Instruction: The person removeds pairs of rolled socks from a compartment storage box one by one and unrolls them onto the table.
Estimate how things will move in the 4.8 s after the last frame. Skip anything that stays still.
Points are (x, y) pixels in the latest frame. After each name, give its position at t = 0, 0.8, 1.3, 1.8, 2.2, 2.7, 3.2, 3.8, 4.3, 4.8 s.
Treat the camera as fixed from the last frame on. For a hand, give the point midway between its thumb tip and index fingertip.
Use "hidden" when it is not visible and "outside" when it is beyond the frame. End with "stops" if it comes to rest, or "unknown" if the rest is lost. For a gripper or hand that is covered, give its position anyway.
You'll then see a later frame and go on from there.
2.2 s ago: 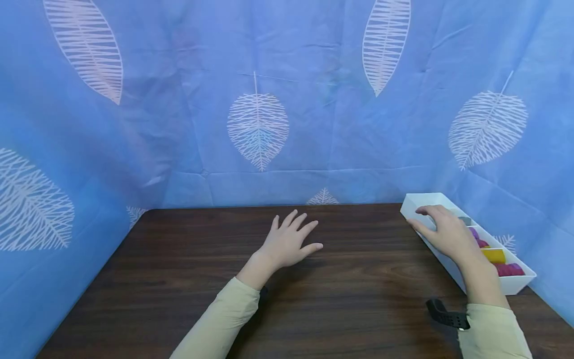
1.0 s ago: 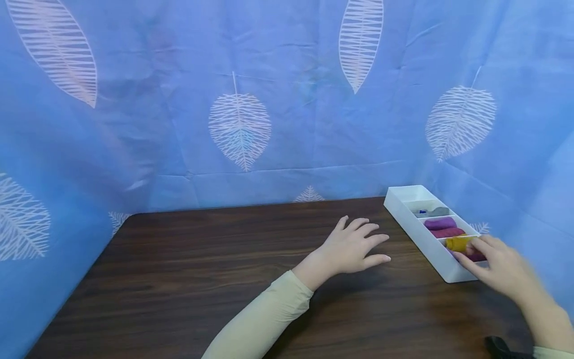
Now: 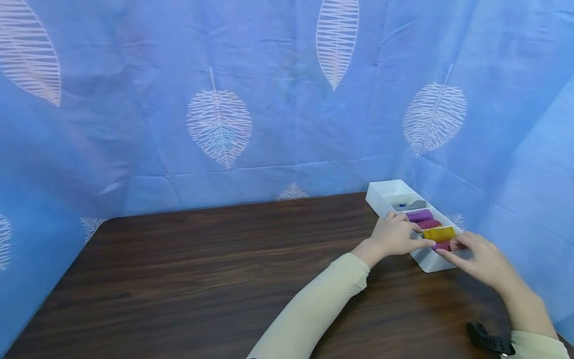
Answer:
magenta sock with yellow cuff: (439, 238) (439, 238) (449, 242) (448, 243) (449, 242) (451, 230) (422, 215) (369, 226) (331, 236) (292, 241)
left hand: (437, 239) (442, 245) (443, 251) (441, 247) (442, 243) (438, 231) (406, 217) (357, 225) (324, 229) (287, 236)

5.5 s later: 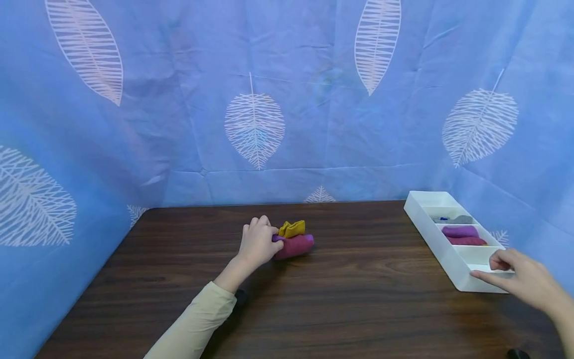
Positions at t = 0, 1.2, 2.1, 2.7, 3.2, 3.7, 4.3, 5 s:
magenta sock with yellow cuff: (292, 243) (288, 243) (283, 246) (285, 251) (286, 261) (286, 263) (292, 258) (297, 255)
left hand: (288, 239) (286, 244) (287, 258) (290, 282) (292, 294) stops
right hand: (490, 273) (366, 242) (304, 246) (296, 246) (290, 247) (290, 249) (305, 233) (318, 232)

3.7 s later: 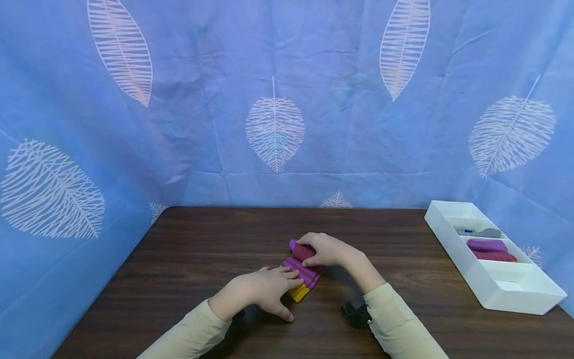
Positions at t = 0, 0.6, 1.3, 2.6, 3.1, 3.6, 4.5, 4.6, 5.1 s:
magenta sock with yellow cuff: (302, 267) (308, 263) (313, 260) (317, 267) (315, 269) (315, 267) (276, 252) (271, 251) (251, 254)
left hand: (306, 300) (308, 300) (308, 303) (302, 311) (298, 311) (292, 304) (244, 263) (240, 260) (224, 251)
right hand: (307, 253) (322, 238) (334, 237) (346, 231) (335, 240) (348, 238) (327, 250) (323, 252) (301, 268)

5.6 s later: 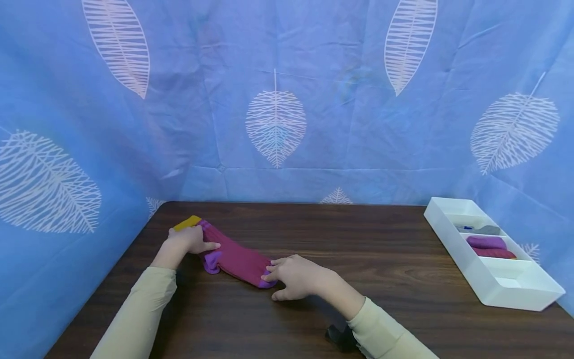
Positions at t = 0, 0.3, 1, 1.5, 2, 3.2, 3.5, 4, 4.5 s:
magenta sock with yellow cuff: (230, 255) (222, 254) (196, 261) (186, 260) (181, 260) (178, 256) (177, 253) (185, 251) (209, 248)
left hand: (214, 246) (210, 237) (203, 233) (196, 230) (196, 232) (196, 228) (196, 225) (200, 214) (216, 214)
right hand: (273, 289) (255, 299) (207, 324) (186, 325) (190, 326) (186, 318) (187, 317) (200, 312) (220, 309)

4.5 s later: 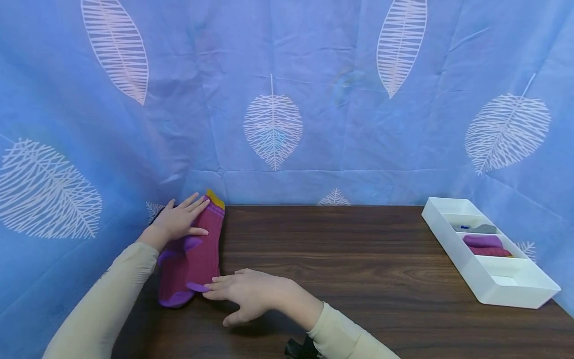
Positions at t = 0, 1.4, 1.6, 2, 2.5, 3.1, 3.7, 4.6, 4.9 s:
magenta sock with yellow cuff: (205, 249) (219, 255) stops
left hand: (215, 216) (224, 225) (220, 224) (214, 229) (230, 236) (277, 240) (317, 232) (381, 227) (406, 227)
right hand: (219, 310) (235, 316) (241, 315) (274, 308) (311, 297) (357, 270) (405, 262) (496, 265) (504, 274)

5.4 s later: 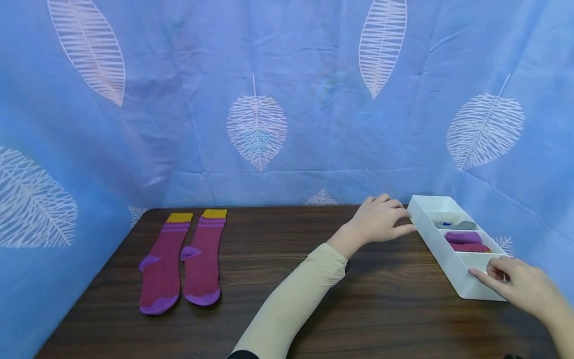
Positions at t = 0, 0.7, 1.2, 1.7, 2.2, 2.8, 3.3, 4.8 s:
rolled pair of magenta and purple socks: (466, 242) (466, 242) (466, 242) (466, 241) (469, 241) (471, 242) (479, 237) (405, 227)
left hand: (420, 224) (462, 238) (469, 239) (464, 247) (461, 244) (462, 245) (472, 240) (397, 230)

